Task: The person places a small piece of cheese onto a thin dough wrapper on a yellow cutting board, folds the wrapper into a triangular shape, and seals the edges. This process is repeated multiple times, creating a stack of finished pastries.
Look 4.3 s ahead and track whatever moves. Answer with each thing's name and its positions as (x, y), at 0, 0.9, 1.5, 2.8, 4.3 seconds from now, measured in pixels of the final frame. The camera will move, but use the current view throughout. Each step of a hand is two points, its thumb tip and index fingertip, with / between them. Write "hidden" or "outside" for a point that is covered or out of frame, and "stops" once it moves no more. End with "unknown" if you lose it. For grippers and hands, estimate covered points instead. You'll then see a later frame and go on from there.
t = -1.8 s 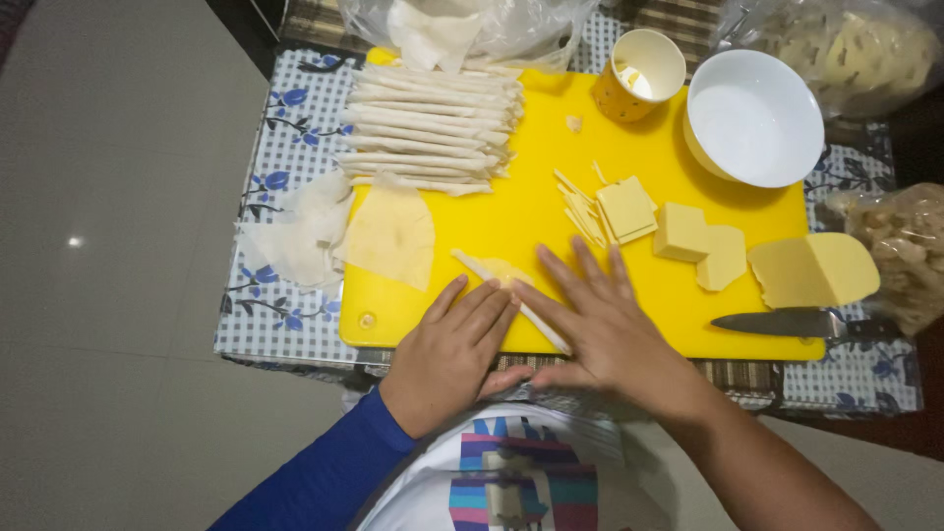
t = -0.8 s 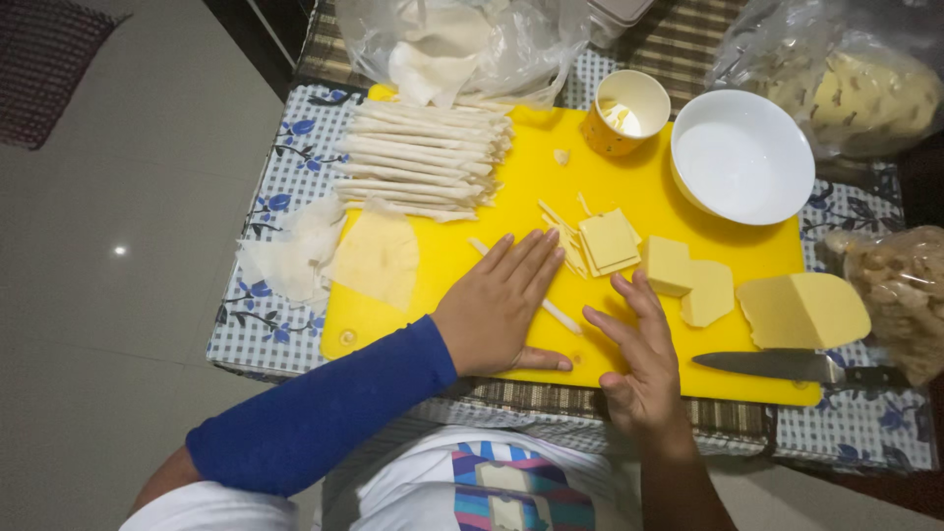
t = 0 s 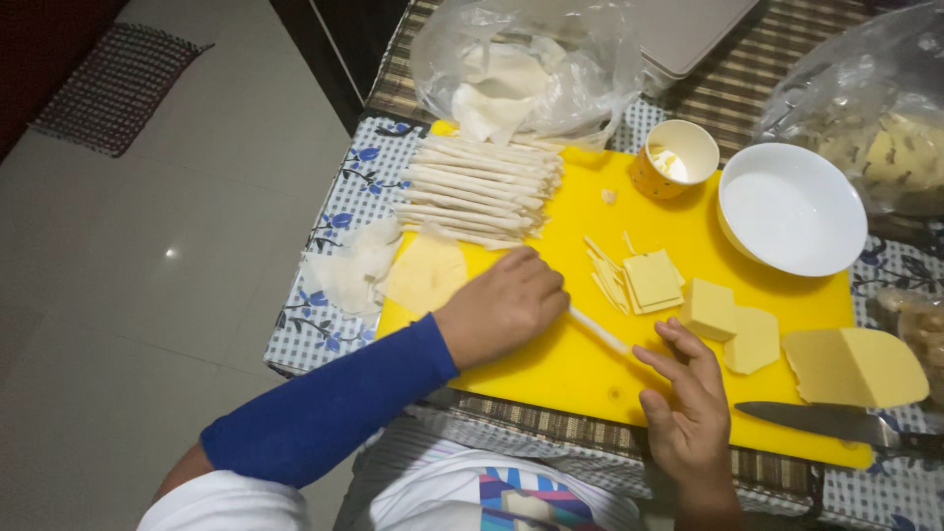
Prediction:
thin rolled cheese stick: (572, 311) (458, 251) stops
fan-shaped dough wrapper: (426, 273) (426, 273) (431, 278) (505, 323) (481, 324)
left hand: (545, 319)/(547, 307) (438, 243)/(446, 233) (431, 323)/(435, 308) (496, 317)/(479, 269) (458, 363)/(464, 343)
right hand: (641, 386)/(642, 350) (639, 382)/(642, 353) (632, 384)/(637, 354) (661, 253)/(673, 243) (516, 377)/(519, 361)

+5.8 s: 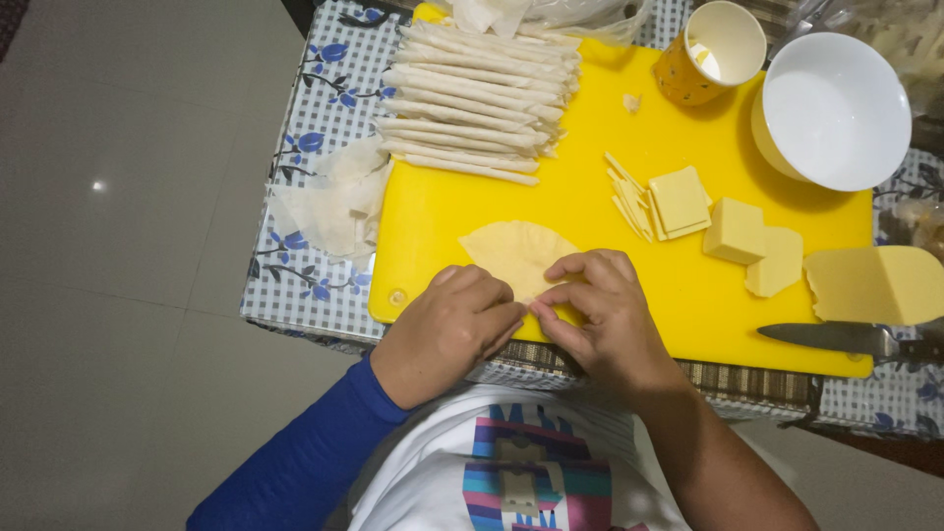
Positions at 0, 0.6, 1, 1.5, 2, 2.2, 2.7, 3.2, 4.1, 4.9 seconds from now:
left hand: (512, 333)/(517, 314) (520, 320)/(514, 308) (521, 312)/(514, 300) (519, 315)/(514, 303) (517, 315)/(511, 300) (518, 313)/(510, 300) (519, 308)/(512, 298) (516, 318)/(515, 293) (546, 353)/(532, 283) (571, 359)/(537, 260)
right hand: (540, 314)/(545, 302) (537, 321)/(536, 301) (535, 319)/(536, 301) (534, 315)/(535, 296) (533, 314)/(532, 294) (532, 314)/(533, 296) (532, 310)/(532, 293) (528, 310)/(532, 291) (551, 306)/(549, 283) (579, 295)/(582, 279)

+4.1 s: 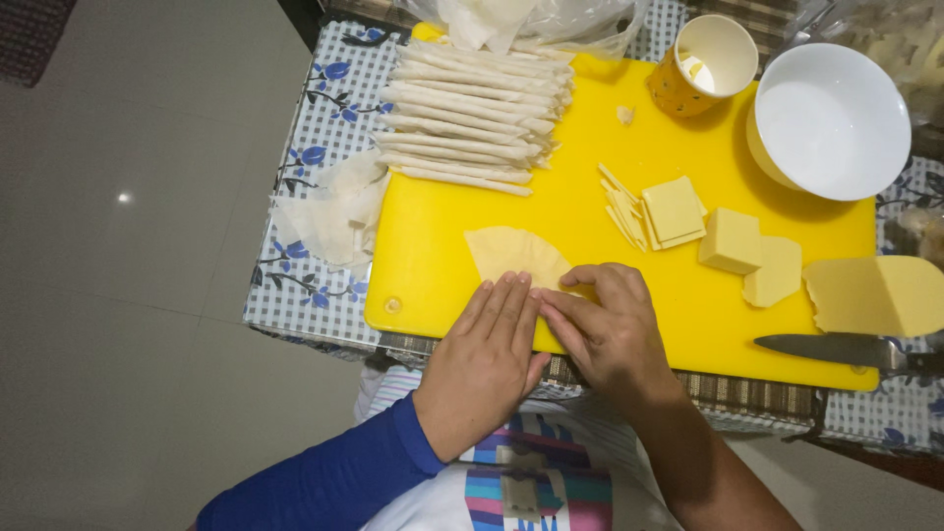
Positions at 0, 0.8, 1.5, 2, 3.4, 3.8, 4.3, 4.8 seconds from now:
fan-shaped dough wrapper: (518, 261) (523, 256) (524, 255) (520, 252) (516, 280) (514, 279) (520, 284) (508, 285)
left hand: (543, 360)/(529, 291) (568, 366)/(534, 268) (576, 362)/(537, 247) (581, 358)/(540, 237) (540, 373)/(520, 292) (543, 375)/(519, 287) (542, 392)/(523, 301) (539, 395)/(522, 303)
right hand: (548, 313)/(546, 290) (576, 302)/(579, 286) (586, 304)/(586, 289) (580, 291)/(579, 270) (764, 195)/(776, 169) (788, 155)/(800, 160) (582, 371)/(556, 275) (526, 369)/(496, 259)

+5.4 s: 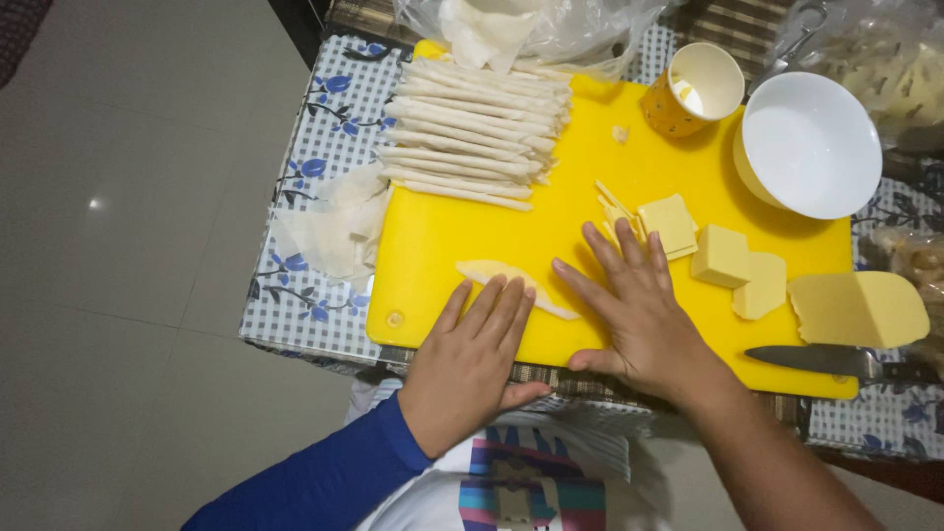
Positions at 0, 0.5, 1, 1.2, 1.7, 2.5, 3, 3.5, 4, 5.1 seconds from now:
fan-shaped dough wrapper: (516, 288) (521, 282) (527, 265) (529, 261) (533, 252) (452, 197) (453, 202) (465, 201) (460, 192) (447, 173)
left hand: (547, 393)/(523, 290) (561, 383)/(529, 266) (577, 359)/(538, 234) (578, 345)/(544, 222) (523, 287)/(463, 177) (430, 263)/(393, 204) (454, 255)/(450, 224) (443, 221)/(448, 204) (469, 206)/(463, 190) (550, 254)/(529, 226)
right hand: (565, 367)/(560, 265) (591, 342)/(587, 265) (583, 310)/(594, 264) (573, 297)/(579, 266) (549, 270)/(552, 252) (472, 209)/(480, 200) (536, 179)/(543, 166) (528, 204)/(536, 195) (576, 195)/(592, 175) (568, 209)/(574, 187)

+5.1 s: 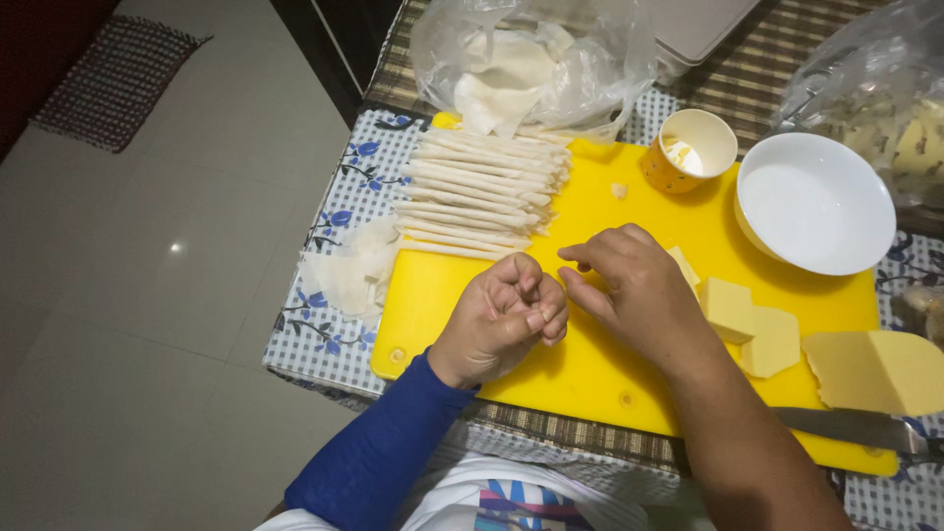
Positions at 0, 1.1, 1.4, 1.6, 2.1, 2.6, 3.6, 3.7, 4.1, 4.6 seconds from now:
fan-shaped dough wrapper: hidden hidden hidden hidden hidden hidden (516, 66) (511, 29) (540, 257) (540, 309)
bunch of pale dough wrappers: (496, 102) (496, 102) (496, 102) (496, 102) (496, 102) (496, 102) (520, 51) (516, 12) (560, 219) (534, 259)
left hand: (539, 319)/(524, 293) (549, 331)/(536, 300) (551, 350)/(532, 318) (440, 310)/(431, 304) (394, 274)/(392, 260) (466, 157)/(458, 134) outside outside (532, 153)/(537, 162) (511, 313)/(501, 218)
right hand: (565, 278)/(570, 259) (564, 290)/(563, 263) (559, 290)/(567, 261) (558, 289)/(569, 260) (561, 292)/(570, 258) (565, 291)/(572, 263) (581, 291)/(586, 270) (583, 283)/(590, 260) (593, 275)/(620, 166) (560, 266)/(564, 209)

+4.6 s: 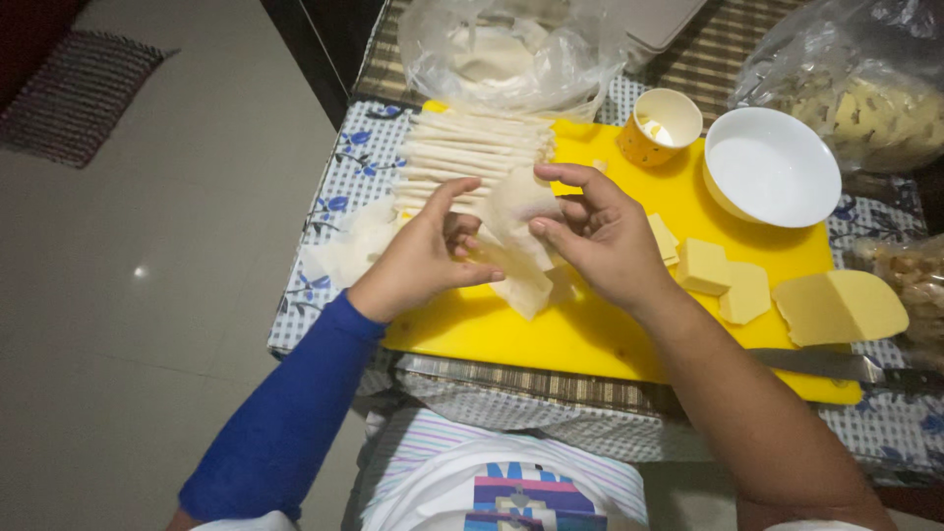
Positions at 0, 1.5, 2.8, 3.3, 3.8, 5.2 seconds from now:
fan-shaped dough wrapper: (524, 265) (569, 312) (568, 332) (568, 332) (568, 332) (574, 316)
bunch of pale dough wrappers: (516, 224) (484, 208) (444, 259) stops
thin cheese strip: hidden hidden (584, 270) (583, 289) (579, 298) (562, 350)
left hand: (495, 278)/(483, 189) (455, 200)/(462, 195) (562, 277)/(564, 262) (573, 298)/(573, 294) (565, 305)/(569, 293) (559, 351)/(549, 345)
right hand: (541, 230)/(542, 175) (603, 362)/(579, 328) (598, 260)/(592, 256) (593, 287)/(587, 282) (586, 311)/(583, 296) (624, 363)/(629, 332)

